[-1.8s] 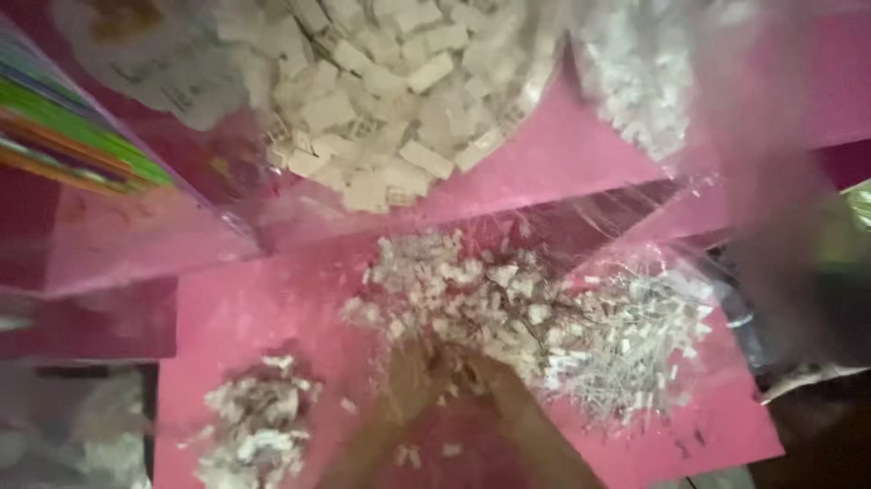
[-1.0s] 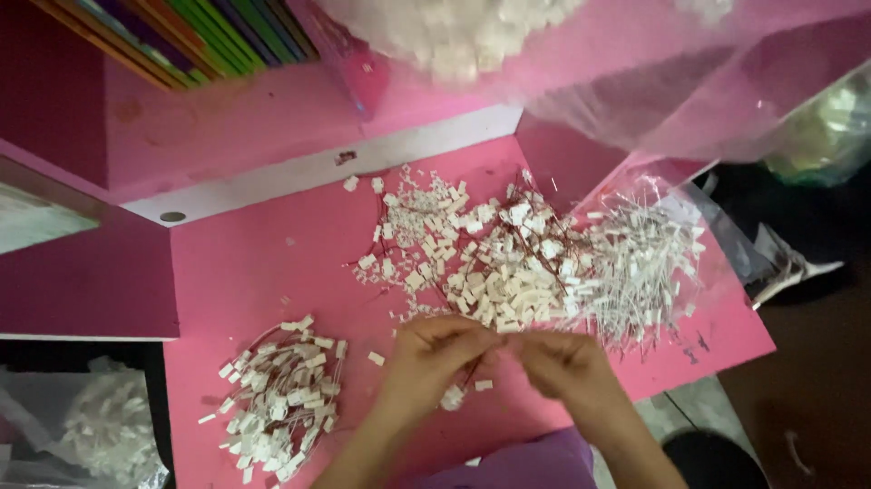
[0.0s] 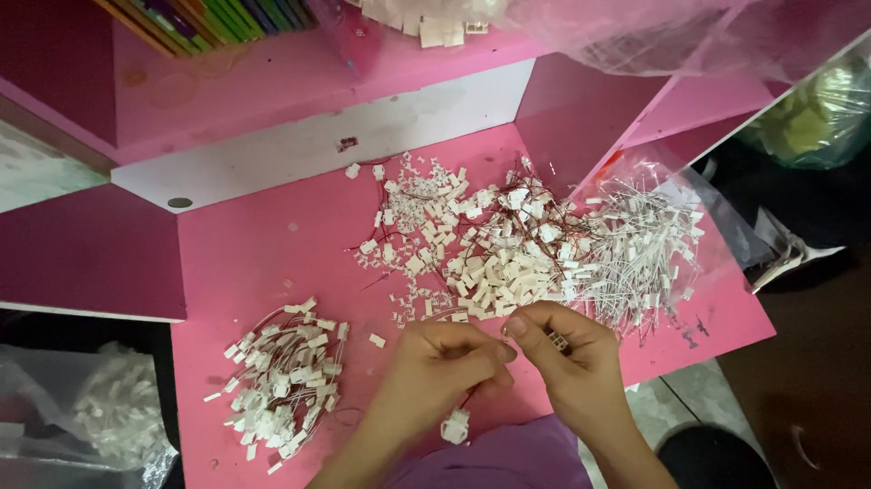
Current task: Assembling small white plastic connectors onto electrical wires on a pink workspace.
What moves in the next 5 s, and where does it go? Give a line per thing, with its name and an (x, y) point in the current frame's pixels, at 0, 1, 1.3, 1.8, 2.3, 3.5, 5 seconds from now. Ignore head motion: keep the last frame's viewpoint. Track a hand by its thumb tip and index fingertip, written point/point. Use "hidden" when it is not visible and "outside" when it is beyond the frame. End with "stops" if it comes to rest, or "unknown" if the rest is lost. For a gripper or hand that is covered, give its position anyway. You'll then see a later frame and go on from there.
red wire lead with white plug: (470, 397) (459, 372) (455, 366) (449, 395) (451, 393) (452, 393) (453, 383)
white rectangular connector housing: hidden (482, 318) (499, 322) (518, 316) (514, 320) (504, 317) (486, 353)
left hand: (501, 352)/(508, 360) (473, 342)/(482, 351) (466, 333)/(479, 340) (479, 359)/(487, 367) (480, 351)/(487, 362) (479, 344)/(484, 359) (445, 346)/(448, 342)
right hand: (519, 324)/(511, 326) (509, 328)/(498, 305) (515, 329)/(499, 307) (528, 328)/(508, 296) (532, 324)/(511, 300) (519, 321)/(500, 302) (494, 341)/(485, 342)

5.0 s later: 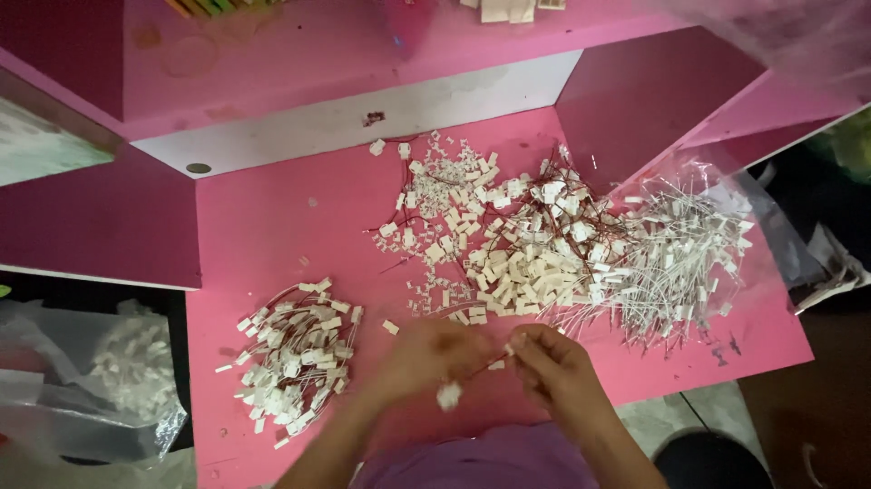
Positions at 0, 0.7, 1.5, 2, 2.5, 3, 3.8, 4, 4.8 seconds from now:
red wire lead with white plug: (474, 375) (484, 335) (480, 368) (474, 376) (474, 375) (484, 360) (490, 356) (493, 348) (487, 368)
white rectangular connector housing: (512, 349) (511, 329) (503, 351) (502, 352) (507, 354) (505, 349) (514, 337) (517, 341) (508, 360)
left hand: (469, 337)/(471, 332) (487, 325)/(493, 314) (492, 354)/(501, 346) (498, 342)/(504, 321) (498, 349)/(503, 329) (500, 342)/(505, 326) (508, 351)/(514, 329) (507, 350)/(514, 324) (501, 369)/(502, 351)
right hand: (522, 338)/(511, 338) (525, 321)/(512, 328) (514, 344)/(504, 339) (510, 342)/(501, 344) (513, 341)/(503, 346) (514, 338)/(504, 339) (529, 335)/(522, 335) (534, 332)/(524, 333) (524, 352)/(524, 364)

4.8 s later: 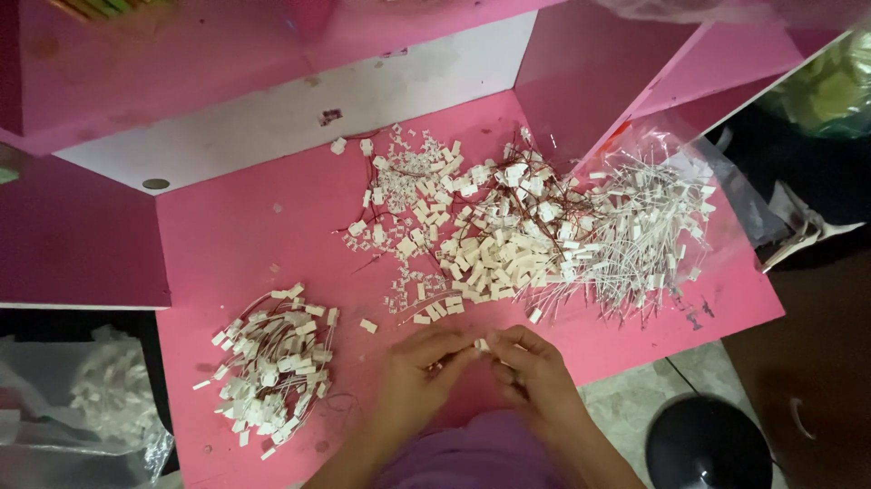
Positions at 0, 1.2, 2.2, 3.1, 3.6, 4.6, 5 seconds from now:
red wire lead with white plug: (460, 356) (495, 373) (454, 358) (491, 353) (498, 358) (489, 341) (498, 353)
white rectangular connector housing: (480, 345) (510, 345) (488, 338) (539, 316) (543, 319) (523, 311) (522, 312)
white wires with small connectors: hidden hidden (452, 338) (463, 337) (465, 343) (477, 341) (489, 332)
left hand: (472, 355)/(472, 337) (444, 298)/(438, 287) (427, 288)/(402, 266) (492, 303)/(499, 309) (496, 318)/(515, 315) (484, 323)/(493, 335) (493, 336)/(492, 352)
right hand: (496, 336)/(498, 348) (503, 317)/(500, 326) (477, 312)/(477, 321) (524, 280)/(509, 275) (527, 279)/(519, 280) (528, 284)/(518, 285) (527, 281)/(518, 292)

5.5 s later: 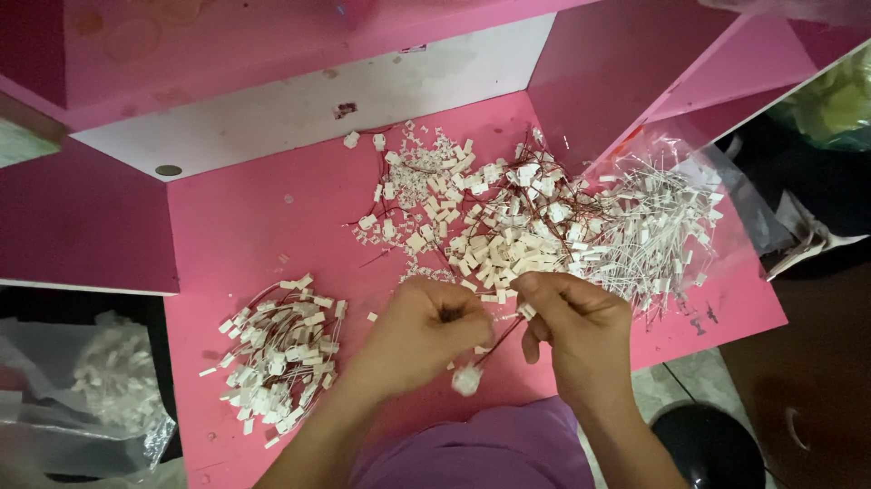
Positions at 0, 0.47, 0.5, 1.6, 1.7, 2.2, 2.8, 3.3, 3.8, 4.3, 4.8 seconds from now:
red wire lead with white plug: (493, 349) (490, 335) (490, 335) (504, 323) (502, 324) (492, 324) (479, 323) (484, 344) (445, 345) (460, 354) (471, 323)
white rectangular connector housing: (527, 311) (524, 305) (524, 305) (523, 307) (518, 310) (504, 310) (496, 305) (509, 327) (471, 328) (486, 333) (493, 315)
white wires with small connectors: (487, 334) (487, 333) (487, 333) (506, 319) (503, 320) (489, 321) (474, 323) (466, 345) (445, 340) (460, 345) (471, 320)
left hand: (485, 330)/(481, 346) (503, 337)/(494, 342) (503, 337)/(494, 343) (498, 332)/(491, 346) (493, 331)/(486, 342) (498, 327)/(500, 346) (494, 319)/(484, 331) (381, 255)/(376, 249) (444, 293)/(441, 286) (467, 319)/(476, 300) (483, 335)/(486, 308)
right hand: (527, 284)/(518, 287) (530, 277)/(522, 290) (531, 277)/(523, 290) (535, 279)/(523, 289) (528, 282)/(516, 290) (515, 291)/(501, 281) (508, 292)/(503, 281) (518, 310)/(508, 317) (475, 314)/(466, 324) (493, 316)/(480, 319) (510, 305)/(502, 308)

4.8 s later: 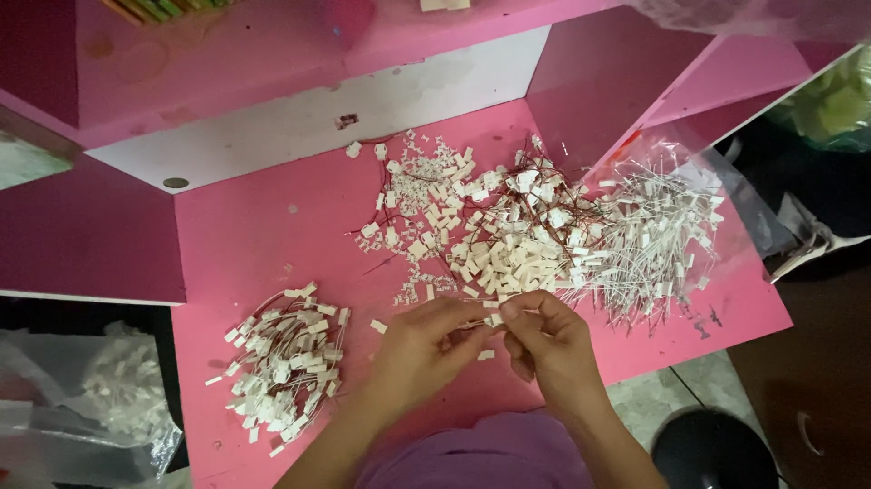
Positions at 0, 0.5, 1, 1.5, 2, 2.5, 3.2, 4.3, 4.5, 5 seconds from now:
red wire lead with white plug: (474, 327) (472, 336) (297, 347) hidden hidden hidden hidden hidden hidden hidden
white wires with small connectors: (474, 325) (470, 335) (297, 347) hidden hidden hidden hidden hidden hidden hidden
red wire lead with white plug: hidden hidden hidden hidden (477, 318) (470, 313) (507, 338) (467, 369) stops
white rectangular connector housing: hidden hidden hidden hidden hidden hidden (541, 294) (533, 308) (529, 314) (533, 323)
left hand: (486, 339)/(488, 312) (484, 339)/(486, 320) (318, 339)/(316, 331) (455, 251)/(455, 244) (483, 302)/(476, 315) (468, 275)/(476, 275) (524, 313)/(530, 311) (493, 339)/(494, 346) stops
right hand: (512, 310)/(504, 313) (505, 315)/(501, 323) (517, 323)/(509, 332) (506, 327)/(498, 339) (480, 319)/(469, 328) (470, 341)/(470, 343) (558, 294)/(545, 293) (537, 313)/(525, 315) (537, 323)/(514, 314) (554, 313)/(526, 320)

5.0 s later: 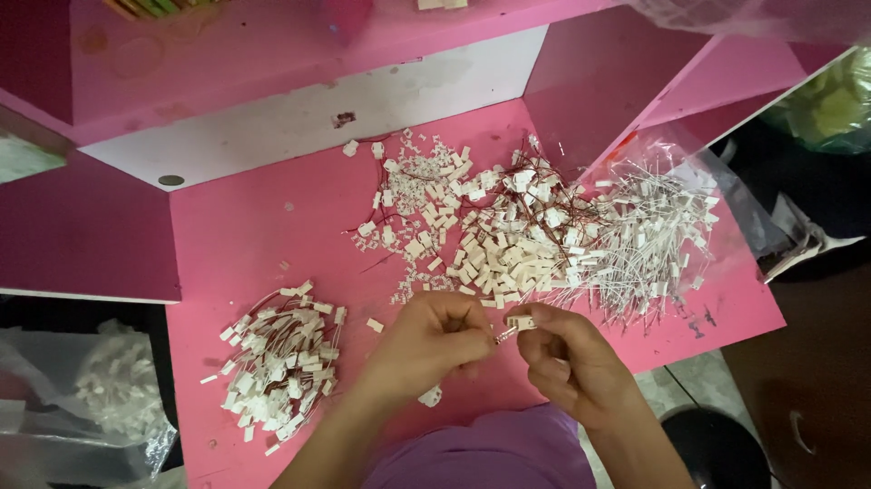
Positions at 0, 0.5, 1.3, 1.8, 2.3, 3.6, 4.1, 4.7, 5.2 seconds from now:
red wire lead with white plug: (456, 369) (452, 367) (468, 332) (490, 354) (455, 353) (478, 344) (475, 339) (476, 343) (468, 352)
white rectangular connector housing: (521, 322) (515, 327) (496, 318) (527, 332) (485, 334) (498, 337) (494, 331) (494, 335) (482, 344)
left hand: (484, 343)/(482, 350) (484, 340)/(478, 348) (483, 329)/(479, 334) (392, 298)/(396, 299) (396, 298)/(400, 285) (482, 346)/(485, 327) (479, 346)/(480, 322) (481, 350)/(481, 324) (476, 358)/(475, 337)
right hand: (542, 311)/(515, 318) (531, 314)/(508, 322) (516, 308)/(495, 319) (538, 314)/(524, 323) (489, 316)/(487, 330) (509, 318)/(506, 337) (517, 313)/(515, 333) (508, 314)/(506, 333) (493, 325)/(494, 348)

